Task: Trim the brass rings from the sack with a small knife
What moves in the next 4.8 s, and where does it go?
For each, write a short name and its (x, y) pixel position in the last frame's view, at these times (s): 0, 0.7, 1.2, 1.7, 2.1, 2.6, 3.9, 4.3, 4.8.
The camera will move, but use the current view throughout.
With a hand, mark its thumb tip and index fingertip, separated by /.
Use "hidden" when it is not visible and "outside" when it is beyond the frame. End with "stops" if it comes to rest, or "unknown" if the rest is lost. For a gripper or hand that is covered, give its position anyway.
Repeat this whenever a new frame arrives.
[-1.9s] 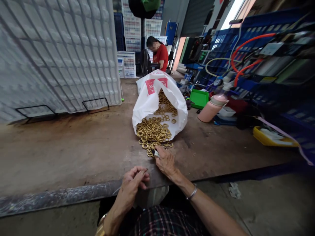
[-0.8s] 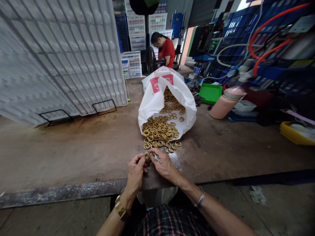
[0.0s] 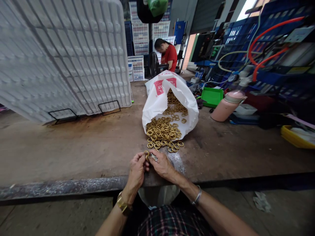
left hand: (148, 154)/(146, 155) (148, 154)/(146, 156) (146, 154)/(146, 157) (148, 156)/(149, 160) (148, 158)/(149, 161) (147, 159)/(147, 162) (144, 159)/(144, 163) (144, 159)/(144, 163) (139, 157)/(140, 162)
right hand: (148, 156)/(146, 157) (150, 154)/(148, 156) (148, 153)/(150, 159) (148, 153)/(149, 158) (149, 153)/(147, 157) (149, 152)/(147, 157) (150, 157)/(148, 160) (153, 161)/(149, 160) (147, 154)/(147, 159)

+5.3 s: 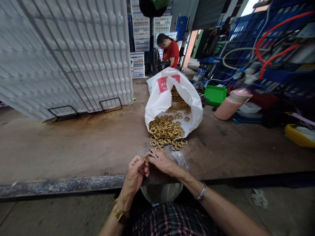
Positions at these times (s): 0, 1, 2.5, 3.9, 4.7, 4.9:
small knife with taped handle: (154, 155) (154, 152) (154, 153) (154, 154) (150, 162) (150, 157)
left hand: (144, 158)/(142, 164) (147, 157)/(145, 160) (148, 159)/(149, 160) (150, 160)/(148, 165) (146, 159)/(145, 164) (148, 162)/(147, 166)
right hand: (149, 158)/(146, 162) (149, 158)/(148, 160) (147, 153)/(147, 157) (146, 154)/(147, 161) (154, 160)/(151, 160) (158, 159)/(153, 157)

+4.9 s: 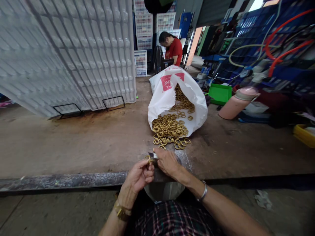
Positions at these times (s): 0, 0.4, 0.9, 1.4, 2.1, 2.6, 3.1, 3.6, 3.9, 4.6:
small knife with taped handle: (154, 155) (157, 153) (160, 152) (158, 153) (156, 154) stops
left hand: (151, 160)/(150, 164) (154, 162)/(154, 166) (150, 157)/(150, 159) (147, 155)/(151, 158) (147, 156)/(145, 160) (148, 156)/(145, 158) (149, 157)/(146, 159) (147, 158)/(147, 158) (147, 159)/(147, 157) (147, 161)/(145, 161)
right hand: (161, 157)/(156, 155) (152, 155)/(148, 157) (154, 154)/(154, 157) (152, 156)/(152, 159) (150, 155)/(153, 161) (150, 155)/(153, 161) (148, 156)/(148, 160) (149, 155)/(152, 162) stops

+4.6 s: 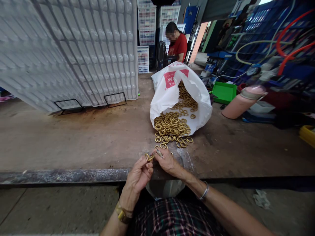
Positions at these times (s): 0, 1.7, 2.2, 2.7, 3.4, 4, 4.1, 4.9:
small knife with taped handle: (159, 153) (176, 157) (178, 155) (172, 151) (172, 155) (176, 155) (175, 154) (172, 153)
brass ring: hidden (172, 153) (172, 153) (172, 155) (172, 158) (167, 159) stops
right hand: (153, 152)/(153, 157) (176, 158)/(170, 154) (176, 154)/(171, 151) (172, 153)/(169, 148) (174, 157)/(173, 154) (170, 154)/(171, 157) (169, 153)/(170, 157) (166, 154)/(166, 159)

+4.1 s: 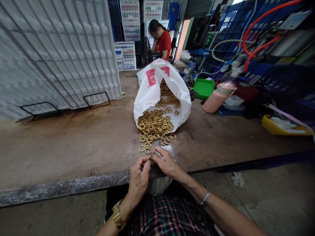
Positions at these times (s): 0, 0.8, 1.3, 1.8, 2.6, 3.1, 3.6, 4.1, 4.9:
small knife with taped handle: (157, 153) (154, 153) (155, 155) (149, 163) (154, 153) (150, 151) (152, 155) (151, 155) (148, 161)
brass ring: (149, 158) (147, 160) (146, 159) (145, 158) (143, 168) (136, 172) hidden hidden hidden
brass ring: (148, 151) (148, 151) (148, 151) (148, 151) (148, 151) (148, 150) (143, 159) stops
left hand: (150, 160)/(152, 161) (149, 160)/(150, 164) (146, 159)/(147, 164) (146, 159)/(147, 164) (145, 168)/(146, 174) (138, 160)/(138, 164) (143, 159)/(144, 163) (143, 160)/(144, 165) (143, 161)/(144, 167)
right hand: (151, 153)/(152, 157) (149, 155)/(149, 159) (151, 155)/(149, 158) (153, 165)/(148, 164) (155, 154)/(152, 152) (153, 152)/(150, 149) (145, 156)/(146, 159) (145, 155)/(146, 161) (151, 164)/(146, 164)

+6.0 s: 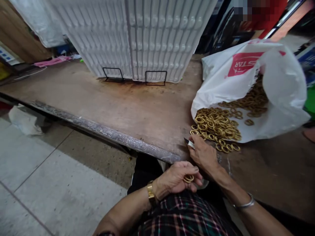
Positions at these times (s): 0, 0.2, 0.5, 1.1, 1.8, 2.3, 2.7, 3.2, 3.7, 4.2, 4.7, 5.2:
small knife with taped handle: (190, 144) (197, 146) (202, 146) (208, 153) (208, 154) (197, 158) (195, 159) (203, 152) (201, 142) (205, 145) (203, 149) (208, 149)
brass ring: (191, 144) (189, 145) (193, 150) (200, 155) (207, 158) (208, 155) (204, 154) (217, 165) (197, 160) (194, 156) hidden hidden
left hand: (200, 169)/(197, 172) (192, 158)/(189, 162) (187, 152)/(186, 147) (193, 156)/(194, 159) (201, 157)/(197, 162) (202, 155)/(196, 160) (198, 156)/(194, 160) (207, 162)/(201, 168) (196, 152)/(192, 156) (194, 147)/(188, 148) (202, 145)/(196, 146) (202, 145)/(197, 147)
right hand: (192, 144)/(190, 141) (191, 145)/(189, 145) (191, 148)/(191, 149) (198, 151)/(198, 159) (200, 152)/(200, 161) (199, 162)/(194, 161) (199, 164)/(192, 160) (207, 158)/(201, 154) (203, 145)/(203, 141) (206, 148)/(201, 142) (202, 150)/(197, 145) (202, 146)/(197, 145)

